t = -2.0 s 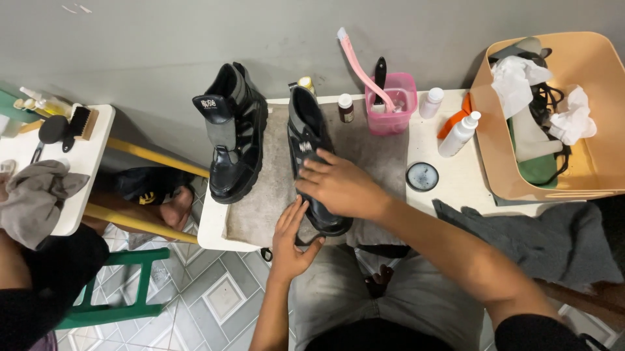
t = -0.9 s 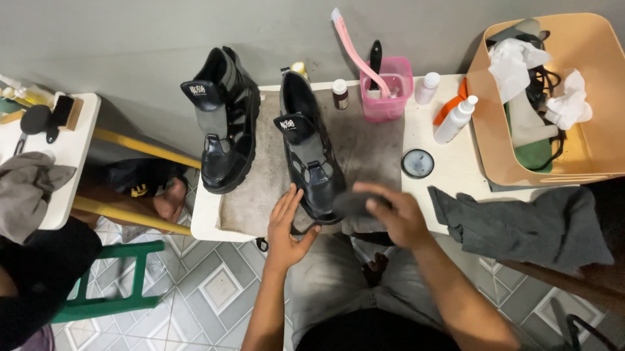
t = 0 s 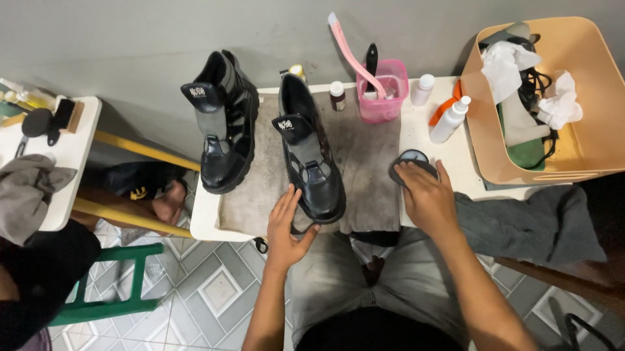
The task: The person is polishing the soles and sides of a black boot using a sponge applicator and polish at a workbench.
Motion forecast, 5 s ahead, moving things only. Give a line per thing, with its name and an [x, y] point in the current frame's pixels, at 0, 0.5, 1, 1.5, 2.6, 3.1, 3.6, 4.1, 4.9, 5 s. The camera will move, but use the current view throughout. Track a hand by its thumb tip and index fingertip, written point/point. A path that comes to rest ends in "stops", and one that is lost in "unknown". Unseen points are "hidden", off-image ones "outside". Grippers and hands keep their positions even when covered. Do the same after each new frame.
round dark sponge applicator: [410, 173] [442, 167] [343, 223] [383, 167] [364, 149] [357, 169] [320, 223] [287, 183] [293, 212] [283, 192]
left hand: [319, 225]/[299, 189] [317, 225]/[298, 188] [317, 225]/[299, 189] [318, 225]/[299, 189] [317, 225]/[299, 190] [314, 226]/[297, 189] [304, 260]/[306, 210] [292, 194]/[288, 181] [292, 226]/[287, 212] [282, 209]/[282, 194]
right hand: [406, 186]/[396, 167] [443, 177]/[444, 159] [334, 232]/[332, 212] [381, 174]/[382, 154] [364, 154]/[361, 135] [356, 170]/[350, 150] [337, 220]/[330, 203] [319, 228]/[334, 170] [327, 224]/[339, 165] [324, 223]/[338, 165]

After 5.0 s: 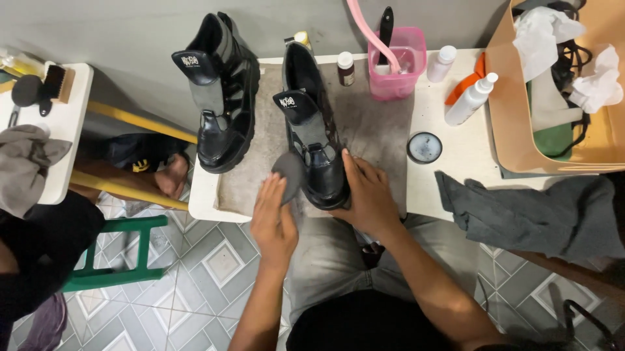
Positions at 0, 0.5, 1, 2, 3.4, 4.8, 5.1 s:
black boot with grey panels: [312, 127] [312, 127] [312, 127] [312, 127] [312, 127] [315, 141] [315, 141]
round dark sponge applicator: [286, 177] [334, 202] [329, 227] [307, 111] [363, 193] [416, 156] [417, 156]
left hand: [285, 196]/[285, 180] [321, 214]/[331, 199] [328, 235]/[345, 225] [305, 133]/[314, 114] [347, 209]/[352, 191] [311, 88]/[315, 94] [309, 90]/[313, 95]
right hand: [329, 209]/[346, 149] [337, 208]/[346, 148] [333, 212]/[346, 149] [335, 211]/[345, 150] [335, 212]/[351, 155] [418, 172]/[412, 152] [423, 171]/[412, 151]

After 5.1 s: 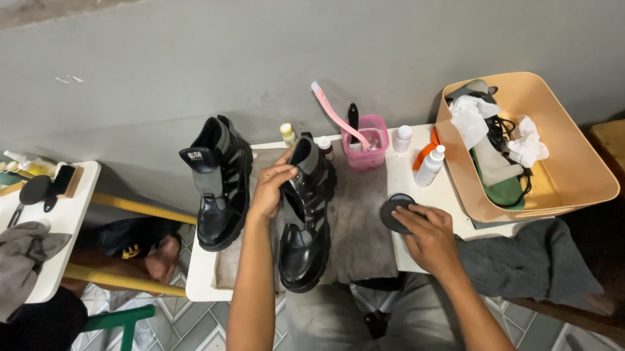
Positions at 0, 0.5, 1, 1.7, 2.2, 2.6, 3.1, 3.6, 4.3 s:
black boot with grey panels: [307, 213] [296, 204] [277, 195] [283, 197] [285, 194] [282, 196] [278, 192] stops
left hand: [298, 170]/[302, 173] [268, 167]/[270, 163] [242, 175]/[244, 159] [244, 178]/[262, 189] [244, 183]/[263, 186] [241, 177]/[262, 169] [238, 172]/[255, 160] stops

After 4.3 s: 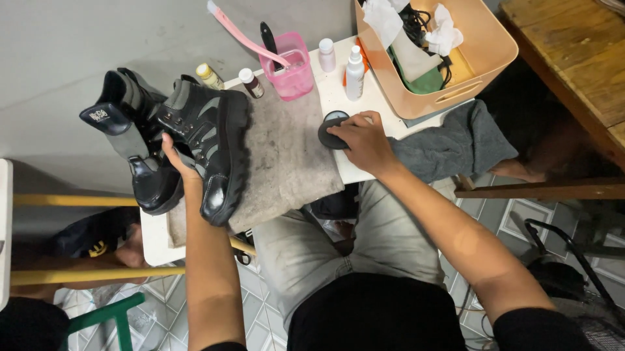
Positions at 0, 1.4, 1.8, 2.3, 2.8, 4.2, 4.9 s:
black boot with grey panels: [211, 146] [215, 152] [221, 156] [222, 165] [216, 161] [234, 169] [224, 156]
round dark sponge applicator: [335, 135] [345, 111] [291, 117] [229, 121] [229, 139] [229, 99] [211, 116]
left hand: [162, 128]/[176, 117] [164, 139]/[177, 124] [167, 144]/[181, 130] [168, 154]/[184, 137] [158, 150]/[185, 136] [217, 163]/[216, 153] [210, 163]/[211, 147]
right hand: [342, 139]/[332, 133] [346, 119]/[342, 102] [294, 120]/[292, 104] [235, 137]/[214, 126] [236, 150]/[218, 147] [235, 116]/[217, 97] [223, 126]/[198, 125]

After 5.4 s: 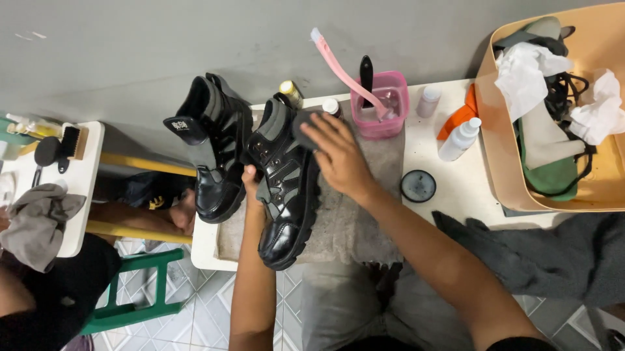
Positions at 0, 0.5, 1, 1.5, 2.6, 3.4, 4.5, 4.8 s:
black boot with grey panels: [284, 180] [284, 182] [284, 183] [290, 186] [296, 186] [296, 189] stops
round dark sponge applicator: [312, 130] [316, 128] [305, 140] [307, 149] [293, 197] [304, 172] [308, 167] [320, 152]
left hand: [256, 227]/[263, 206] [253, 226]/[261, 203] [251, 225]/[260, 202] [258, 171]/[267, 149] [267, 174]/[277, 149] [259, 176]/[269, 161] [255, 171]/[261, 153] [256, 171]/[262, 151]
right hand: [319, 147]/[302, 125] [322, 143]/[306, 123] [312, 155]/[294, 140] [314, 166]/[293, 153] [308, 199]/[292, 193] [317, 179]/[299, 169] [313, 171]/[297, 166] [319, 156]/[309, 142]

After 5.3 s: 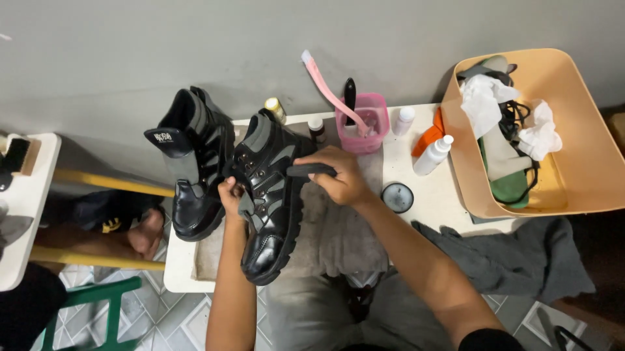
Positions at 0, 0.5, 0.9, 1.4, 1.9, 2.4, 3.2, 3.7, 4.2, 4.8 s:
black boot with grey panels: [269, 195] [276, 183] [295, 192] [325, 202] [331, 203] [332, 199] [333, 201] [333, 202] [335, 205] [334, 197]
round dark sponge applicator: [311, 171] [370, 215] [414, 216] [373, 200] [351, 229] [333, 260] [317, 298] [327, 261] [359, 217] [330, 216]
left hand: [231, 175]/[240, 180] [230, 168]/[235, 179] [252, 165]/[250, 175] [295, 163]/[299, 173] [300, 164]/[305, 176] [305, 162]/[306, 166] [305, 165]/[315, 168] [305, 173]/[309, 173] [309, 174]/[317, 170] [305, 167]/[311, 163]
right hand: [311, 171]/[298, 161] [367, 218]/[358, 204] [410, 219]/[411, 196] [370, 209]/[362, 188] [352, 251]/[336, 229] [339, 287]/[314, 275] [328, 329]/[299, 311] [333, 295]/[313, 268] [366, 249]/[345, 224] [330, 236]/[310, 230]

